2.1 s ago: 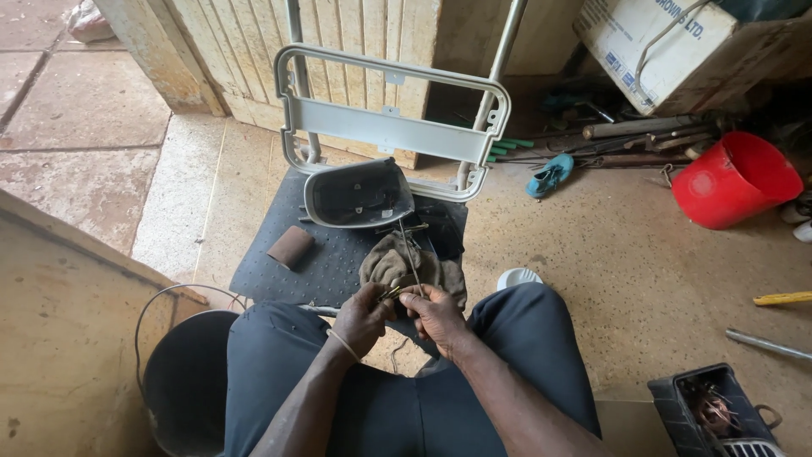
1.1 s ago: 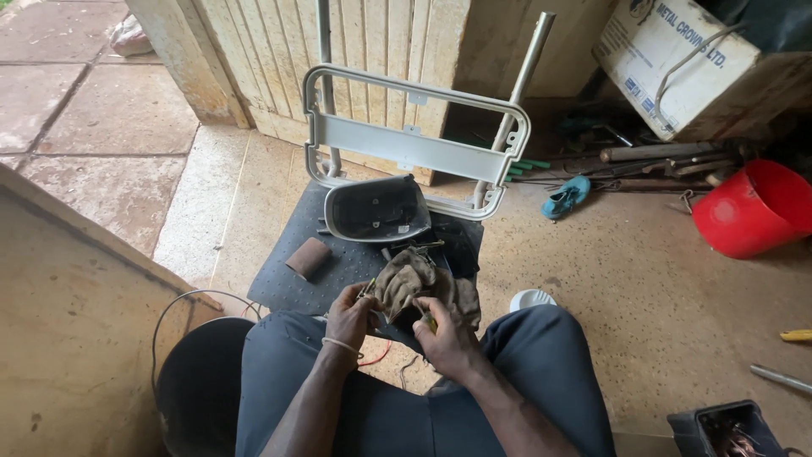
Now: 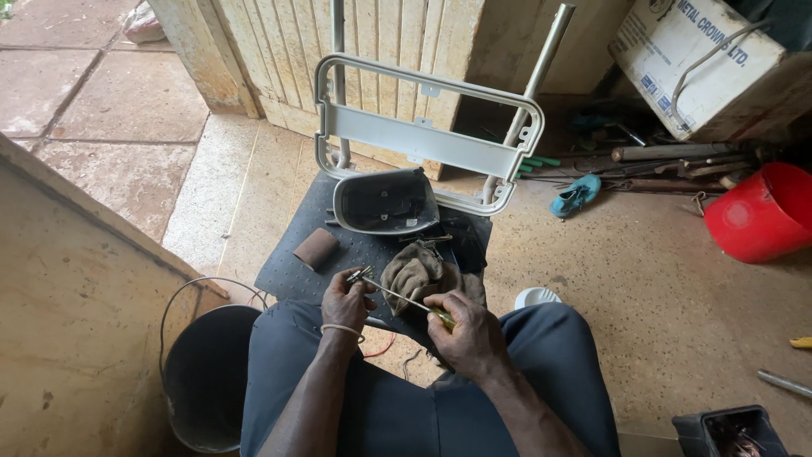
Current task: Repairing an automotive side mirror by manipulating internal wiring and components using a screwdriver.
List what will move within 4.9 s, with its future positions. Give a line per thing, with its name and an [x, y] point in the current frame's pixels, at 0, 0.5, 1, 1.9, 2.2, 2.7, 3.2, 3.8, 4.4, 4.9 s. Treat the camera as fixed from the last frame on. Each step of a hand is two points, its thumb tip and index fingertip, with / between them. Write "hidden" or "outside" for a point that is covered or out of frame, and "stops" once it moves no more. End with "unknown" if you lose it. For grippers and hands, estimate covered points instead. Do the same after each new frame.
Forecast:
yellow-handled screwdriver: [431, 311] [464, 288] [461, 300] [447, 311] [446, 302] [436, 310] [429, 310] stops
small metal component: [359, 275] [379, 284] [386, 285] [366, 274] [367, 267] [366, 275] stops
left hand: [360, 282]/[363, 269] [388, 287]/[388, 280] [390, 288]/[392, 282] [368, 276]/[373, 270] [368, 272]/[371, 262] [369, 278]/[374, 267] [367, 286]/[373, 274] [365, 288]/[373, 276] [368, 292]/[378, 278] [373, 280]/[378, 273]
right hand: [434, 314]/[429, 299] [454, 289]/[454, 290] [466, 304]/[460, 301] [449, 316]/[444, 311] [446, 306]/[441, 301] [434, 313]/[430, 304] [428, 315]/[425, 305] [421, 316]/[419, 304] [423, 319]/[421, 308] [429, 315]/[427, 305]

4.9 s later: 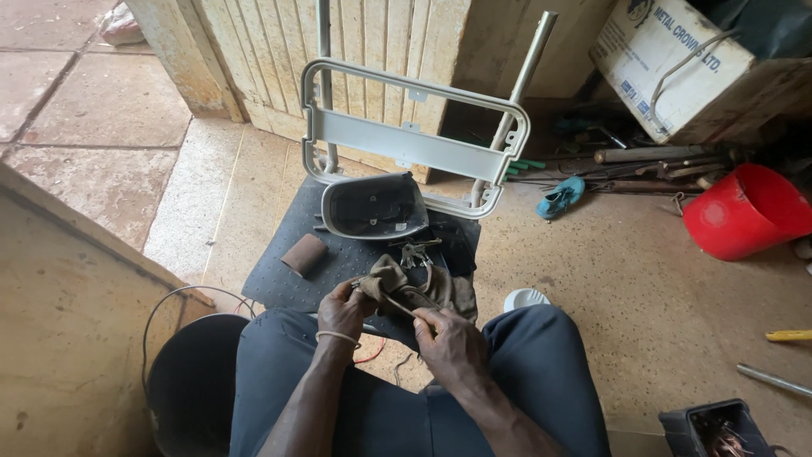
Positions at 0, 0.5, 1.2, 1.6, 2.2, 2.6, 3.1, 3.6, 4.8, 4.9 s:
yellow-handled screwdriver: [417, 317] [431, 313] [418, 316] [417, 321] [431, 306] [419, 311] [415, 314] [394, 326] [406, 320] [400, 331]
left hand: [363, 285]/[368, 279] [353, 283]/[358, 279] [358, 286]/[363, 278] [377, 287]/[377, 284] [338, 279]/[343, 272] [346, 276]/[350, 266] [353, 282]/[359, 273] [352, 280]/[351, 270] [349, 282]/[357, 274] [350, 282]/[358, 276]
right hand: [420, 320]/[418, 310] [429, 314]/[427, 304] [417, 320]/[414, 309] [411, 320]/[409, 314] [431, 303]/[423, 293] [418, 313]/[407, 303] [414, 318]/[405, 308] [398, 327]/[391, 323] [407, 327]/[403, 311] [403, 331]/[395, 317]

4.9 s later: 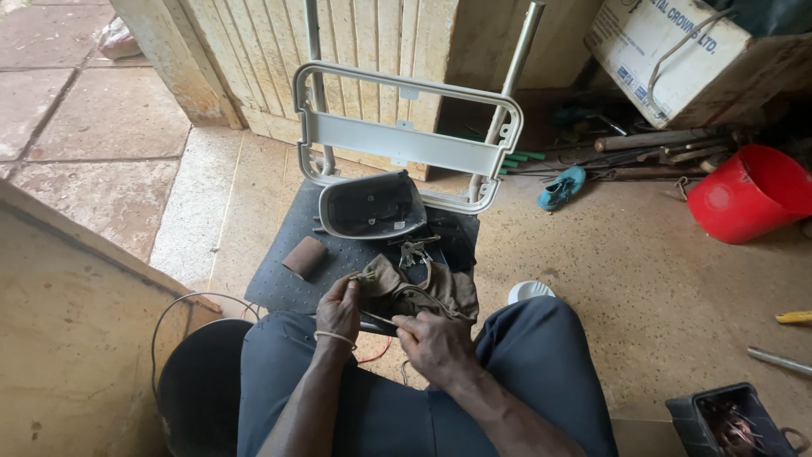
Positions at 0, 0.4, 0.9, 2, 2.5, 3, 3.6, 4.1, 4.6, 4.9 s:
yellow-handled screwdriver: [400, 328] [423, 311] [412, 314] [410, 316] [419, 315] [414, 315] [418, 314] [418, 311] [397, 321] [406, 316]
right hand: [403, 327]/[395, 314] [419, 315]/[417, 304] [413, 317]/[412, 303] [410, 322]/[402, 313] [421, 315]/[413, 305] [412, 316]/[408, 311] [419, 312]/[412, 306] [415, 311]/[412, 307] [397, 321]/[391, 327] [405, 320]/[403, 328]

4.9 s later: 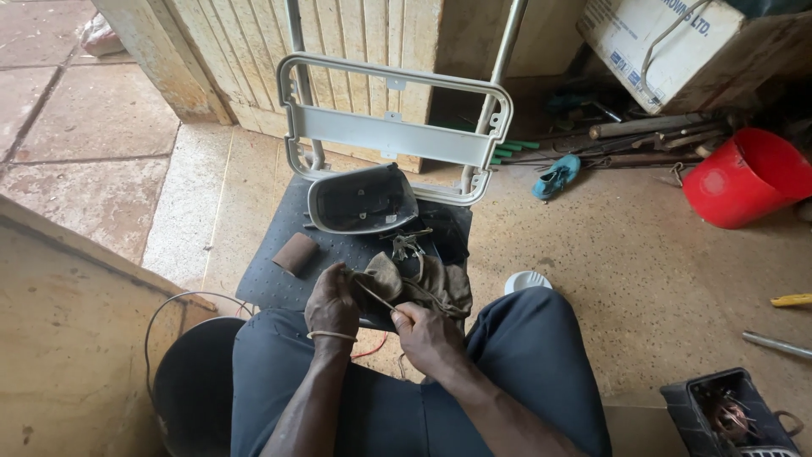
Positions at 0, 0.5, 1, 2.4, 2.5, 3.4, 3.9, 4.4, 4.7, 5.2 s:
small metal component: [348, 275] [326, 278] [318, 273] [328, 279] [322, 282] [335, 284] [331, 284] [329, 286] [341, 281] [337, 281]
left hand: [340, 276]/[342, 265] [330, 274]/[332, 267] [310, 270]/[303, 266] [308, 270]/[342, 267] [297, 268]/[337, 268] [312, 267]/[352, 277] [308, 267]/[350, 284] [299, 266]/[345, 278] [323, 265]/[351, 285] [333, 267]/[343, 295]
right hand: [396, 315]/[395, 324] [394, 312]/[389, 310] [398, 301]/[393, 302] [398, 309]/[398, 308] [399, 307]/[398, 309] [399, 313]/[400, 316] [396, 315]/[395, 314] [402, 310]/[400, 308] [397, 313]/[396, 312] [398, 316]/[398, 320]

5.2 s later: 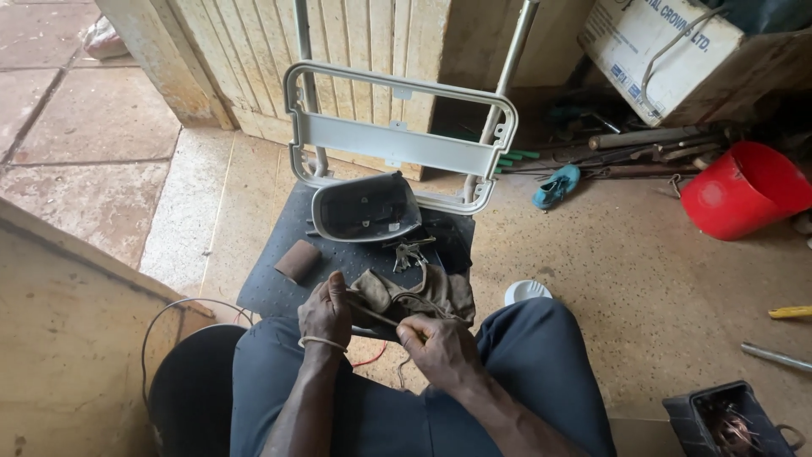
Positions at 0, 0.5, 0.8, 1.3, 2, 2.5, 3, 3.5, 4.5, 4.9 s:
yellow-handled screwdriver: [400, 326] [398, 330] [398, 326] [403, 326] [405, 322] [408, 322] [402, 323] [404, 324] [399, 325] [420, 315]
small metal component: [340, 290] [336, 290] [334, 290] [323, 294] [330, 293] [341, 291] [336, 293] [342, 292] [343, 287] hidden
left hand: [337, 275]/[346, 304] [334, 272]/[351, 299] [310, 272]/[343, 298] [275, 277]/[339, 279] [291, 273]/[351, 281] [315, 271]/[361, 287] [307, 273]/[353, 284] [323, 270]/[359, 291] [326, 269]/[347, 284] [326, 266]/[341, 282]
right hand: [402, 326]/[402, 330] [399, 328]/[398, 333] [401, 327]/[397, 328] [404, 328]/[404, 330] [405, 326]/[405, 324] [408, 324]/[408, 327] [402, 326]/[403, 320] [402, 326]/[403, 327] [400, 325]/[399, 323] [416, 324]/[414, 311]

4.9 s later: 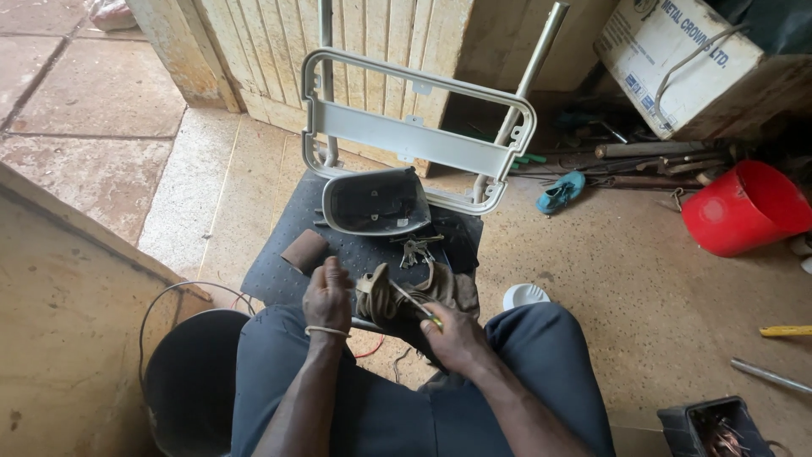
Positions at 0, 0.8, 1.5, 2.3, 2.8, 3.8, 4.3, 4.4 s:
yellow-handled screwdriver: [429, 315] [422, 296] [438, 283] [438, 283] [438, 283] [438, 283] [438, 288] [437, 292]
left hand: [335, 260]/[349, 277] [366, 270]/[373, 287] [379, 275]/[386, 293] [372, 275]/[382, 296] [367, 275]/[381, 294] [342, 268]/[378, 287] [358, 279]/[369, 278] [364, 280]/[370, 275]
right hand: [424, 323]/[420, 310] [424, 312]/[421, 288] [452, 246]/[481, 221] [440, 260]/[474, 230] [458, 257]/[481, 237] [482, 264]/[471, 255] [458, 293]/[448, 285] [452, 297]/[443, 287]

